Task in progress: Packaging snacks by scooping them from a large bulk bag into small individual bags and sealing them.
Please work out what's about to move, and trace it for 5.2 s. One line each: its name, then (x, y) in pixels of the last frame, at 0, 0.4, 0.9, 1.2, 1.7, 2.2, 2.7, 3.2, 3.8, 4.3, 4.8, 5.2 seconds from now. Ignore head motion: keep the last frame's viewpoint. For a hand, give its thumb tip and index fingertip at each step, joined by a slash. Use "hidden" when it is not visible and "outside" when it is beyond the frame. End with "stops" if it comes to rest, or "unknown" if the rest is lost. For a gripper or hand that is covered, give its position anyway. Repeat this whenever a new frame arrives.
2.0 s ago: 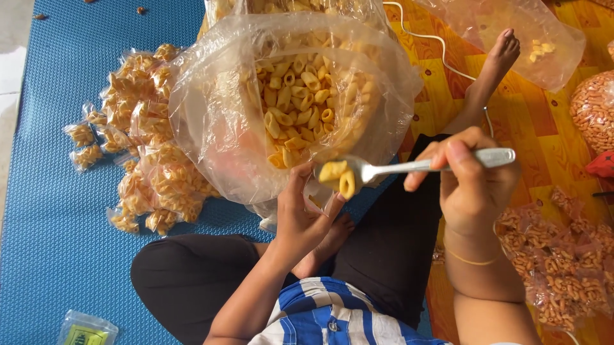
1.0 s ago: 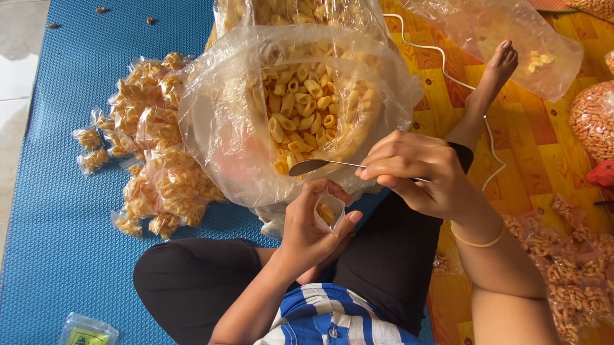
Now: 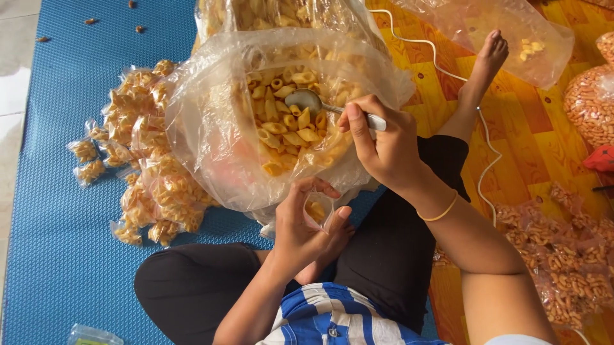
metal spoon: (331, 109) (336, 115) (381, 151) (371, 197) (350, 226) (345, 91) (337, 112) (363, 104) (387, 143) (335, 151) (335, 166) (355, 207)
small clear zip bag: (318, 210) (317, 209) (313, 204) (317, 212) (315, 210) (309, 205) (311, 206) (310, 204) (308, 196) (311, 198) (310, 195) (309, 202)
left hand: (350, 207)/(329, 184) (349, 208)/(328, 185) (344, 199)/(320, 175) (344, 212)/(321, 179) (345, 209)/(323, 185) (337, 204)/(318, 183) (342, 202)/(322, 184) (338, 201)/(322, 180) (339, 190)/(311, 162) (344, 192)/(315, 166) (339, 192)/(313, 162) (342, 199)/(314, 174)
right hand: (351, 105)/(345, 123) (364, 94)/(353, 118) (426, 116)/(413, 148) (392, 193)/(387, 205) (353, 267)/(361, 249) (346, 105)/(350, 104) (345, 93)/(341, 119) (398, 72)/(381, 103) (422, 104)/(415, 127) (317, 110)/(341, 145) (332, 164)/(346, 160) (369, 246)/(371, 230)

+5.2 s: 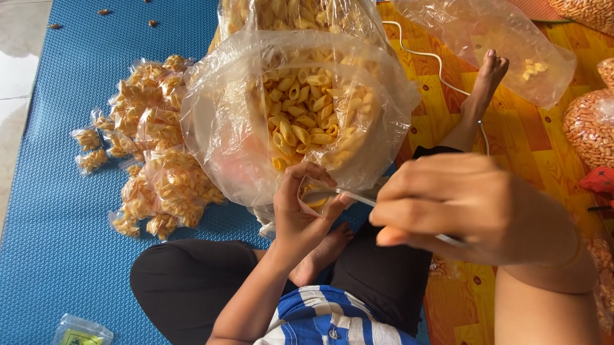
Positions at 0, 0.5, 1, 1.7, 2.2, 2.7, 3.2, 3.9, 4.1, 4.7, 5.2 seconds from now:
metal spoon: (366, 201) (380, 120) (347, 133) (411, 159) (372, 203) (376, 186) (356, 133) (377, 133) (396, 154) (374, 203) (446, 205)
left hand: (348, 198)/(321, 171) (353, 201)/(329, 178) (351, 196)/(327, 176) (346, 193)/(322, 168) (349, 197)/(319, 163) (349, 197)/(320, 168) (350, 197)/(322, 170) (346, 195)/(321, 176) (347, 194)/(317, 163) (345, 196)/(319, 168) (334, 197)/(315, 165)
right hand: (379, 240)/(381, 224) (398, 109)/(391, 127) (370, 120)/(358, 142) (455, 134)/(447, 156) (382, 252)/(378, 228) (412, 214)/(405, 204) (372, 117)/(364, 139) (409, 112)/(504, 69) (434, 133)/(416, 155) (389, 242)/(386, 227) (594, 259)/(508, 238)

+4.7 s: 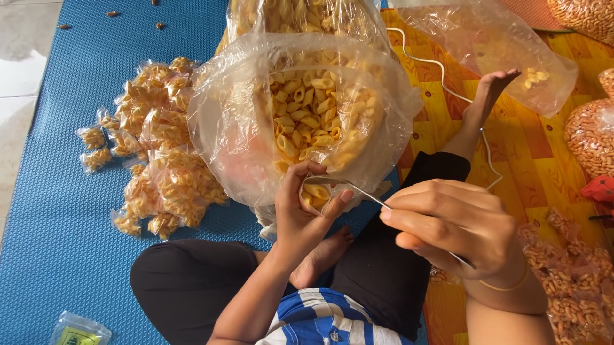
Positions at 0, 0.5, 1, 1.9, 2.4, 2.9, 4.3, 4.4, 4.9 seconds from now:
metal spoon: (376, 200) (446, 203) (359, 218) (359, 206) (354, 205) (367, 184) (360, 186) (361, 186) (367, 198)
small clear zip bag: (316, 196) (307, 196) (317, 201) (329, 189) (323, 190) (323, 189) (322, 186) (324, 186) (285, 181)
left hand: (348, 196)/(322, 168) (337, 196)/(319, 165) (344, 216)/(342, 155) (328, 179)/(325, 182) (323, 179)/(307, 147) (318, 177)/(322, 166) (314, 172)/(320, 164) (312, 173)/(318, 162) (262, 166)/(273, 166)
right hand: (390, 237)/(388, 223) (588, 254)/(507, 236) (332, 190)/(328, 177) (349, 166)/(347, 173) (332, 170)/(332, 175) (332, 170)/(332, 168) (336, 166)/(330, 165) (337, 164)/(332, 163) (364, 157)/(356, 160)

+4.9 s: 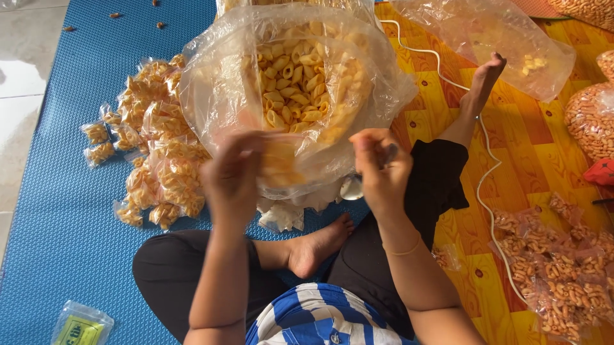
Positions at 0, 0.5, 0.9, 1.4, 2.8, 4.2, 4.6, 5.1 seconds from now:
metal spoon: (363, 177) (398, 190) (397, 179) (397, 174) (319, 192) (343, 182) (329, 191) (334, 191)
small clear zip bag: (280, 160) (140, 126) (165, 127) (165, 127) hidden hidden hidden hidden
small clear zip bag: hidden hidden hidden hidden (277, 200) (305, 155) (300, 155) (306, 134)
left hand: (257, 145)/(268, 145) (117, 120)/(116, 120) (144, 140)/(139, 140) (215, 180)/(210, 176) (270, 203)/(259, 204) (296, 165)/(301, 161) (291, 147)/(292, 156) (292, 153)/(286, 148)
right hand: (358, 136)/(351, 140) (471, 159)/(414, 149) (455, 155)/(415, 145) (458, 152)/(415, 144) (280, 202)/(280, 184) (318, 163)/(310, 155) (297, 173)/(299, 158) (306, 165)/(303, 159)

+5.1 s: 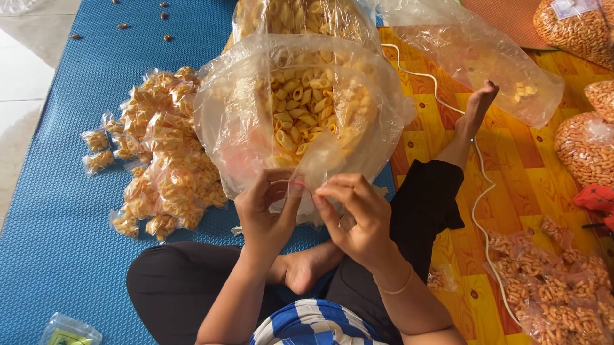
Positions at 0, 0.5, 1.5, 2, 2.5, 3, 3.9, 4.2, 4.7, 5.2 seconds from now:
metal spoon: (343, 223) (335, 216) (394, 199) (384, 192) (357, 199) (433, 125) (350, 128) (350, 137) (376, 123) (395, 138)
small clear zip bag: (317, 165) (317, 165) (328, 189) (321, 190) (333, 201) (327, 198) (329, 200) (327, 194) (316, 185) (312, 182)
left hand: (301, 182)/(295, 177) (305, 182)/(299, 186) (309, 205)/(303, 161) (301, 208)/(302, 163) (343, 216)/(337, 170) (342, 202)/(332, 172) (344, 202)/(336, 185) (341, 198)/(334, 183) (332, 189)/(322, 173) (330, 182)/(319, 163)
right hand: (315, 196)/(313, 190) (306, 188)/(308, 187) (361, 181)/(337, 189) (372, 186)/(340, 192) (335, 217)/(345, 209) (485, 70)/(420, 74) (340, 106)/(360, 131) (348, 119)/(355, 140) (414, 109)/(386, 121) (459, 114)/(485, 80)

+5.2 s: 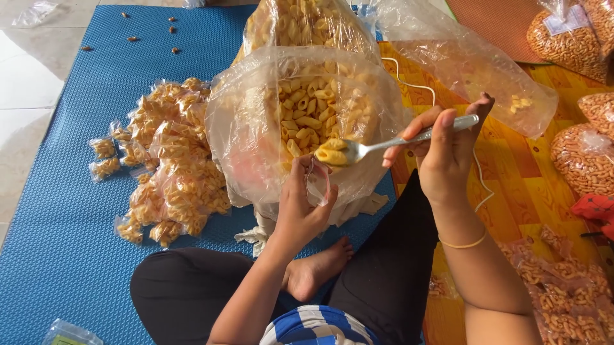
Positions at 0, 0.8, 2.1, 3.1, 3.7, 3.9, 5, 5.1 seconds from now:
metal spoon: (395, 143) (368, 156) (346, 127) (337, 187) (373, 159) (386, 113) (373, 125) (384, 128)
small clear zip bag: (317, 184) (325, 188) (324, 184) (330, 189) (327, 189) (328, 187) (323, 186) (322, 187)
left hand: (333, 184)/(323, 166) (352, 189)/(325, 166) (347, 185)/(326, 169) (347, 205)/(334, 163) (340, 191)/(327, 162) (341, 194)/(330, 163) (334, 191)/(328, 173) (333, 191)/(328, 172)
right hand: (455, 120)/(479, 89) (375, 156)/(375, 164) (381, 106)/(363, 125) (345, 205)/(345, 194) (385, 159)/(384, 162) (407, 100)/(397, 109) (405, 111)/(388, 123) (417, 113)/(399, 125)

